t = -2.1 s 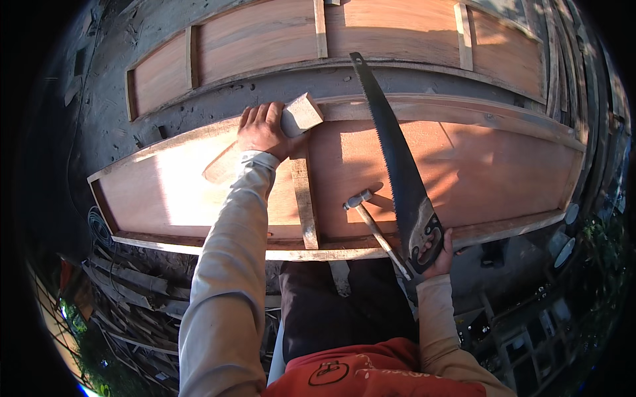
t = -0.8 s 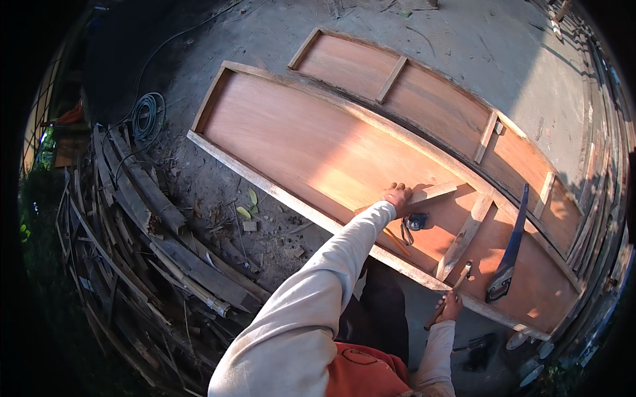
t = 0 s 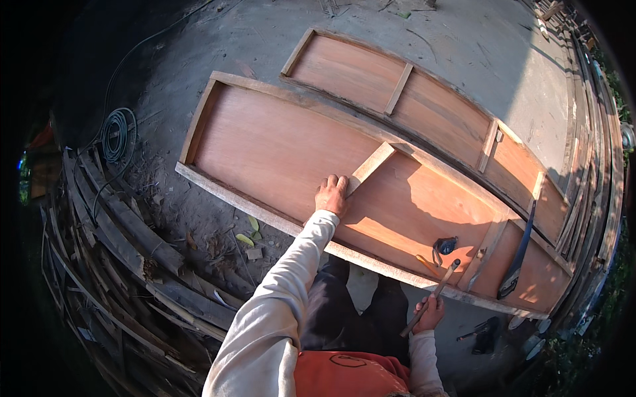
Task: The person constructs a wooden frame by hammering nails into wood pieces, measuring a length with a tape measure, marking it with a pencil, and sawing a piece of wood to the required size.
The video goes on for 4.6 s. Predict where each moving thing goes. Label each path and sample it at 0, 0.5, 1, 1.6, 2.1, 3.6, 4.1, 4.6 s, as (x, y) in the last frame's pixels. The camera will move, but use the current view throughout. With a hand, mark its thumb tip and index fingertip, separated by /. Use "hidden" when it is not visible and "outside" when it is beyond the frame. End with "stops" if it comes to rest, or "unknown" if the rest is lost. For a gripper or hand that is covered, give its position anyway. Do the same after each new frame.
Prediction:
wooden-handled hammer: (432, 296) (411, 285) (401, 256) (359, 242) (377, 225) (377, 172) (412, 337) (381, 378)
short wooden batten: (353, 183) (354, 174) (361, 173) (359, 171) (359, 166) (368, 153) (404, 171) (454, 246)
left hand: (350, 197)/(345, 181) (358, 189)/(348, 176) (365, 181)/(351, 166) (369, 167)/(356, 154) (365, 168)/(356, 155) (369, 159)/(359, 149) (400, 160)/(383, 134) (432, 287)/(428, 274)
right hand: (434, 295)/(432, 295) (406, 290)/(408, 288) (402, 253)/(397, 250) (359, 229)/(357, 231) (380, 208)/(373, 212) (379, 177)/(387, 176) (410, 346)/(413, 347) (382, 382)/(378, 379)

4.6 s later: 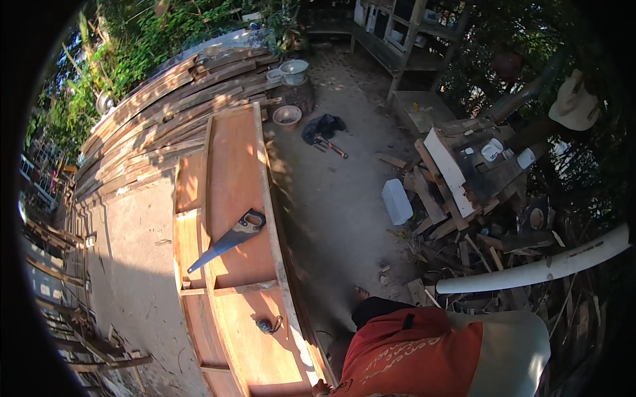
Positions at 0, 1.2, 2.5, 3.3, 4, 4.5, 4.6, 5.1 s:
wooden-handled hammer: (431, 297) (345, 144) (445, 80) (461, 86) (454, 130) (442, 159) (434, 171) (407, 239)
left hand: (314, 371)/(310, 374) (333, 126)/(334, 129) (444, 73)/(443, 77) (465, 75)/(461, 84) (365, 129)/(366, 130) (394, 118)/(394, 119) (397, 124)/(395, 126) (402, 165)/(399, 164)
right hand: (423, 319)/(426, 315) (426, 112)/(427, 112) (471, 94)/(471, 94) (463, 91)/(461, 95) (454, 129)/(456, 136) (440, 153)/(438, 163) (432, 165)/(430, 176) (410, 232)/(403, 242)

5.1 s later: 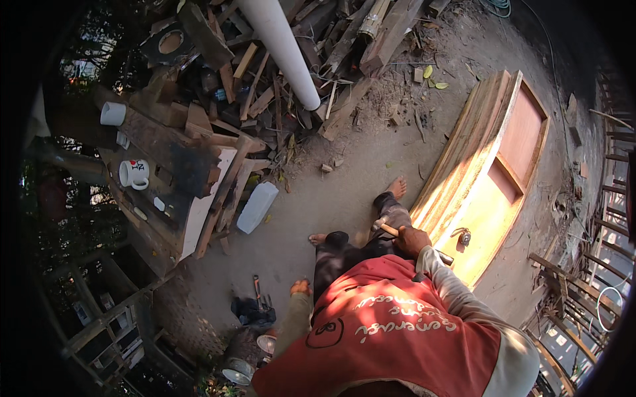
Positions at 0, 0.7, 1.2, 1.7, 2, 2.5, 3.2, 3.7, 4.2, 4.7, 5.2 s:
wooden-handled hammer: (399, 235) (506, 161) (521, 89) (544, 72) (530, 56) (532, 47) (513, 18) (506, 28) (504, 28) (515, 24) (556, 30)
steel nail: hidden hidden hidden hidden hidden hidden hidden hidden hidden (507, 4) (547, 8)
left hand: (308, 279)/(307, 280) (464, 144)/(456, 148) (460, 57)/(454, 63) (440, 52)/(442, 55) (476, 32)/(475, 37) (514, 18)/(509, 19) (496, 9)/(492, 10) (474, 20)/(471, 19) (469, 21)/(467, 19) (511, 7)/(509, 8) (550, 11)/(549, 13)
right hand: (393, 240)/(404, 236) (507, 170)/(506, 169) (518, 86)/(516, 89) (538, 67)/(540, 70) (531, 54)/(530, 59) (534, 45)/(531, 49) (513, 17)/(514, 19) (503, 26)/(503, 28) (503, 26)/(503, 28) (513, 22)/(514, 24) (553, 26)/(554, 30)

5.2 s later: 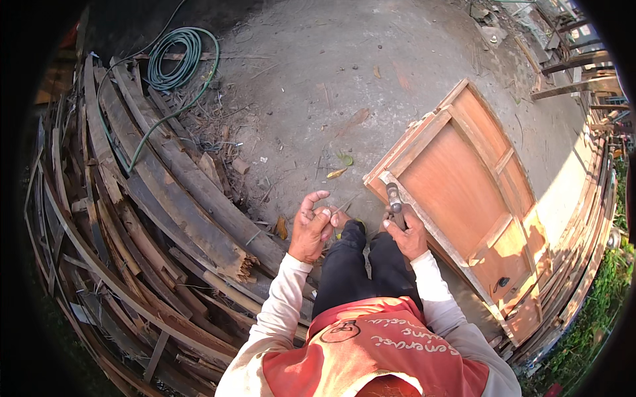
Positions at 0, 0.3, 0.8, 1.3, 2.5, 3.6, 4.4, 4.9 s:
wooden-handled hammer: (400, 220) (462, 251) (522, 280) (488, 314) (550, 251) (550, 190) (557, 182) (558, 184)
steel nail: (318, 209) (490, 274) (572, 293) hidden (569, 188) (549, 178) stops
left hand: (328, 209)/(325, 193) (427, 242)/(426, 227) (520, 271)/(518, 270) (392, 223)/(386, 226) (536, 183)/(532, 185) stops
right hand: (387, 223)/(391, 209) (450, 249)/(449, 247) (521, 274)/(518, 275) (483, 311)/(481, 314) (550, 253)/(547, 250) (551, 192)/(549, 191) (558, 180)/(554, 181) (557, 181)/(554, 180)

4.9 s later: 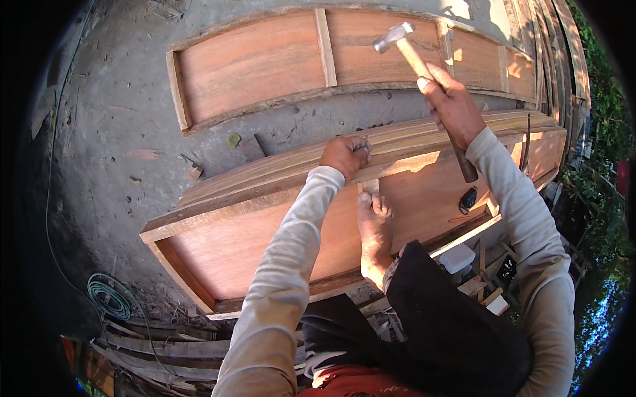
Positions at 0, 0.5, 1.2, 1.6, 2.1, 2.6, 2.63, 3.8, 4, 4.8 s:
wooden-handled hammer: (433, 89) (402, 123) (401, 155) (397, 95) (397, 136) (419, 131) (417, 116) (413, 151) (444, 43) (418, 68)
steel nail: (367, 148) (362, 150) (357, 162) (355, 170) stops
steel nail: hidden hidden hidden hidden hidden hidden hidden (280, 187) (269, 180) (269, 183)
left hand: (366, 152)/(367, 155) (362, 154)/(364, 153) (288, 161)/(282, 160) (291, 158)/(285, 160) (289, 166)/(284, 167) (279, 175)/(273, 181) (278, 176)/(271, 181) (282, 177)/(275, 182) (270, 174)/(264, 182) (270, 174)/(264, 181)
right hand: (420, 96)/(416, 81) (404, 129)/(399, 102) (407, 143)/(405, 123) (414, 107)/(410, 86) (410, 148)/(401, 124) (420, 139)/(412, 112) (422, 127)/(415, 100) (424, 150)/(417, 130) (418, 46)/(413, 27) (410, 85)/(403, 68)

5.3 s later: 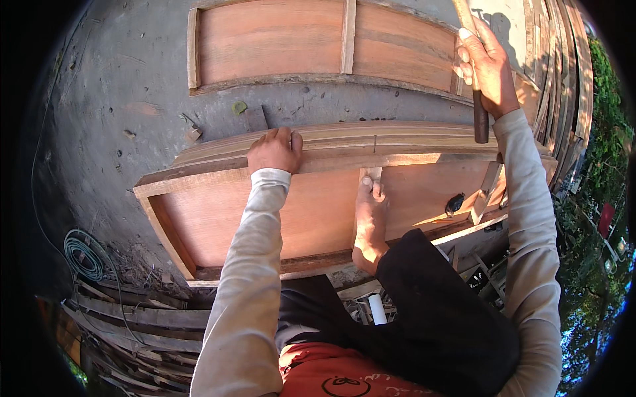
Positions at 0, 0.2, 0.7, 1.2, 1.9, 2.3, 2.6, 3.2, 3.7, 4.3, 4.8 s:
wooden-handled hammer: (474, 55) (415, 132) (432, 71) (470, 65) (438, 73) (422, 80) (409, 117) (465, 61) (417, 117) (434, 71) (465, 59)
right hand: (451, 43)/(447, 28) (430, 95)/(426, 69) (434, 80)/(429, 63) (444, 57)/(442, 43) (430, 74)/(426, 56) (420, 89)/(418, 77) (412, 99)/(411, 88) (449, 34)/(442, 31) (428, 104)/(428, 96) (435, 84)/(439, 86) (444, 46)/(444, 54)

